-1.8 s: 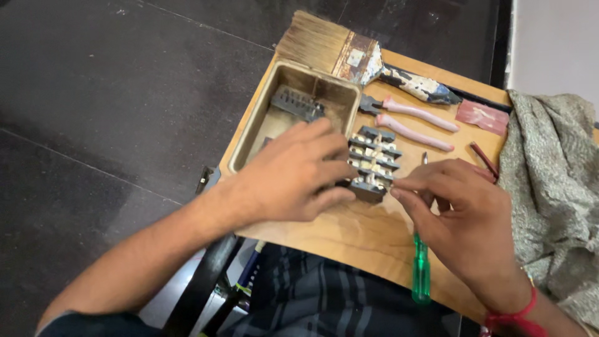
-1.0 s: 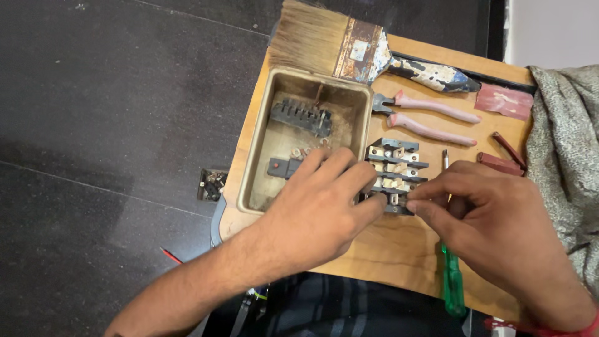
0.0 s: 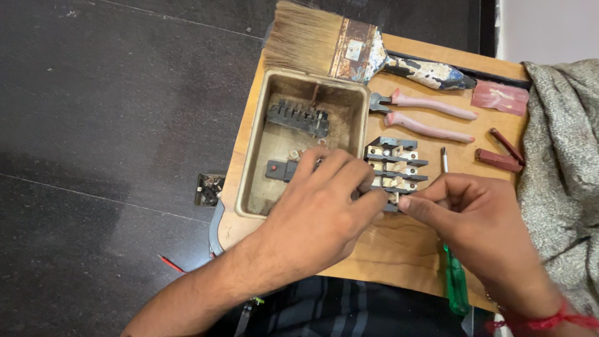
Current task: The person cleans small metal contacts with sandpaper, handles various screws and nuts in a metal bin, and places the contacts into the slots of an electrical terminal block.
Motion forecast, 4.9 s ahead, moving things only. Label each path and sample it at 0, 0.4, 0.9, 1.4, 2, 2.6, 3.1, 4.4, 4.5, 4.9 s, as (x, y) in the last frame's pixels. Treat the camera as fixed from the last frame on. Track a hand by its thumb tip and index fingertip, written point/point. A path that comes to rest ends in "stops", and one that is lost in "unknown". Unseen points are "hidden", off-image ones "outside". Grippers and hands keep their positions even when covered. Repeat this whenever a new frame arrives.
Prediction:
beige rectangular metal bin: (301, 145) (301, 145) (301, 145) (301, 152) (308, 149) (306, 150) (301, 152) stops
small black ribbed connector block: (298, 118) (298, 118) (298, 118) (298, 118) (298, 118) (298, 118) (298, 118) (285, 114) (290, 115) (322, 24)
left hand: (371, 217)/(376, 202) (356, 214)/(378, 200) (358, 218)/(376, 206) (288, 148)/(291, 133) (300, 144)/(305, 142) (285, 144)/(289, 143) (281, 151)/(285, 151) (259, 134)/(255, 124) stops
right hand: (408, 204)/(412, 211) (435, 209)/(428, 198) (422, 226)/(414, 201) (439, 218)/(437, 196) (434, 225)/(431, 211) (440, 235)/(429, 217) (436, 233)/(428, 218) (311, 136)/(315, 106) (314, 134)/(317, 106) (354, 50)/(358, 30)

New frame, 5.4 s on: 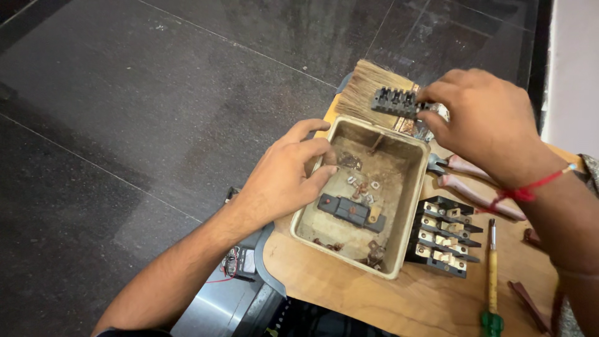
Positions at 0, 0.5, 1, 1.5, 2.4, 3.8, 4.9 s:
bunch of small square washers: (364, 189) (364, 189) (368, 185) (373, 181) (374, 179) (365, 182) (358, 194)
right hand: (423, 118)/(425, 105) (383, 209)/(340, 179) (374, 212)/(337, 198) (385, 184)/(366, 171) (387, 190)/(375, 181) (368, 191)/(364, 185) (364, 205)/(354, 198)

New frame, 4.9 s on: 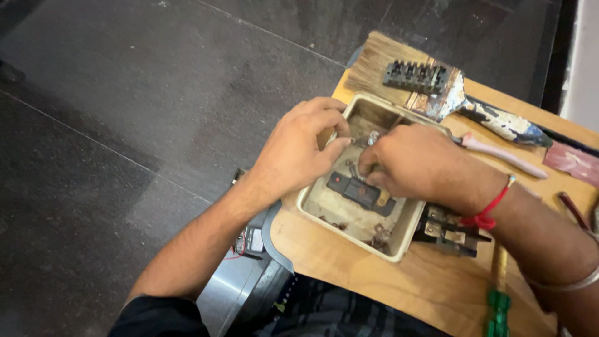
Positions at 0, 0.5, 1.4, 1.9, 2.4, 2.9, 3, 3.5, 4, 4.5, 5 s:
beige rectangular metal bin: (373, 176) (368, 176) (387, 151) (382, 152) (383, 151) (384, 150) (383, 153) (385, 151) (380, 154) (384, 156) (391, 153)
bunch of small square washers: (367, 172) (429, 129) hidden hidden hidden hidden hidden hidden hidden (533, 123) hidden
left hand: (343, 145)/(340, 135) (338, 149)/(337, 138) (336, 136)/(338, 126) (337, 135)/(339, 123) (337, 137)/(340, 123) (340, 136)/(342, 122) (342, 135)/(342, 121) (342, 133)/(344, 120) (342, 136)/(342, 123) (335, 141)/(341, 124) (342, 143)/(344, 128)
right hand: (373, 183)/(363, 176) (430, 126)/(446, 122) (408, 201)/(402, 190) (390, 208)/(391, 207) (396, 195)/(382, 195) (393, 207)/(389, 207) (393, 192)/(397, 191) (388, 195)/(383, 189) (388, 214)/(388, 213) (504, 101)/(517, 136) (405, 168)/(397, 160)

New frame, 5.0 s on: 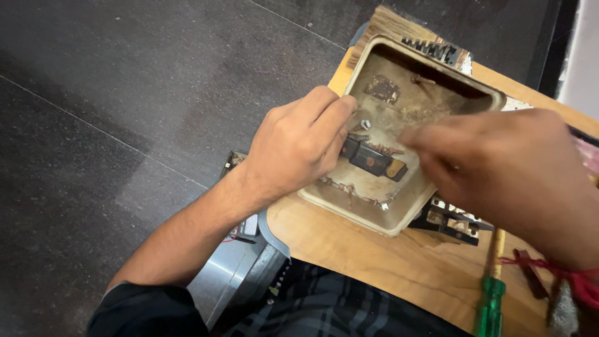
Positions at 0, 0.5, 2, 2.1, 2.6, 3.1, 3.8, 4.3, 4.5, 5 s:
beige rectangular metal bin: (399, 134) (393, 134) (346, 127) (324, 123) (407, 144) stops
folded red sandpaper piece: (530, 273) (530, 273) (530, 273) (530, 273) (502, 236) (583, 266) (545, 294) (558, 286) outside outside
left hand: (347, 121)/(352, 105) (347, 119)/(350, 102) (324, 108)/(320, 98) (300, 108)/(294, 100) (449, 249)/(466, 236) (533, 302)/(532, 298) (521, 295)/(515, 298) (529, 283)/(523, 289) (550, 297)/(528, 301) (573, 301)/(571, 301)
right hand: (413, 149)/(405, 141) (386, 145)/(385, 141) outside outside (495, 252)/(507, 244) (556, 284)/(542, 275) (528, 298)/(511, 297) (530, 289)/(536, 276) (590, 302)/(573, 308) (568, 318)/(572, 292)

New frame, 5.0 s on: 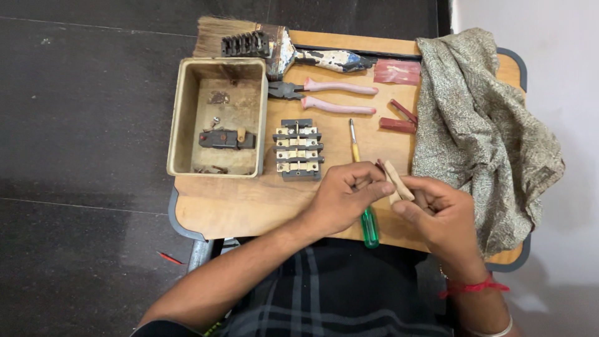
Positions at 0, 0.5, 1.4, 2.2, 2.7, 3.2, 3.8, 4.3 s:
folded red sandpaper piece: (395, 183) (409, 199) (398, 180) (386, 170) (382, 169) (388, 173) (385, 169) hidden
bunch of small square washers: hidden hidden hidden hidden hidden (402, 141) (380, 130) (380, 130)
left hand: (389, 185)/(391, 186) (379, 201)/(392, 183) (380, 182)/(378, 179) (370, 196)/(372, 181) (376, 192)/(377, 190) (376, 199)/(375, 197) (376, 194)/(378, 191) (349, 125)/(405, 135)
right hand: (400, 200)/(399, 179) (429, 201)/(424, 200) (419, 177)/(417, 176) (424, 170)/(407, 163) (390, 171)/(387, 157) (390, 147)/(377, 136) (407, 145)/(403, 135) (419, 170)/(426, 150)

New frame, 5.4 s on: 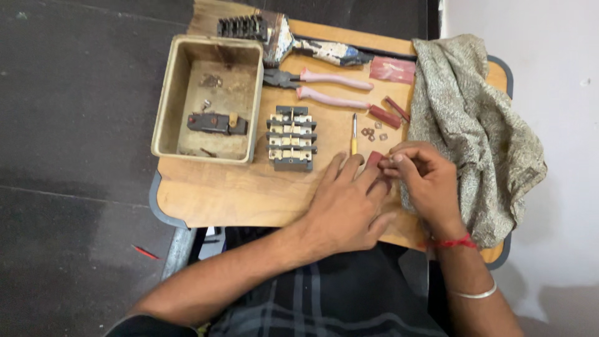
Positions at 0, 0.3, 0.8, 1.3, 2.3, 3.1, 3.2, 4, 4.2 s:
left hand: (388, 215)/(386, 180) (391, 241)/(368, 187) (390, 244)/(373, 177) (392, 247)/(375, 180) (391, 256)/(377, 180) (389, 251)/(376, 179) stops
right hand: (398, 157)/(393, 157) (395, 158)/(393, 158) (394, 157)/(391, 150) (399, 170)/(381, 162) (391, 156)/(382, 154) (393, 160)/(388, 149) (390, 165)/(384, 153) (381, 164)/(379, 155) (379, 163)/(378, 156)

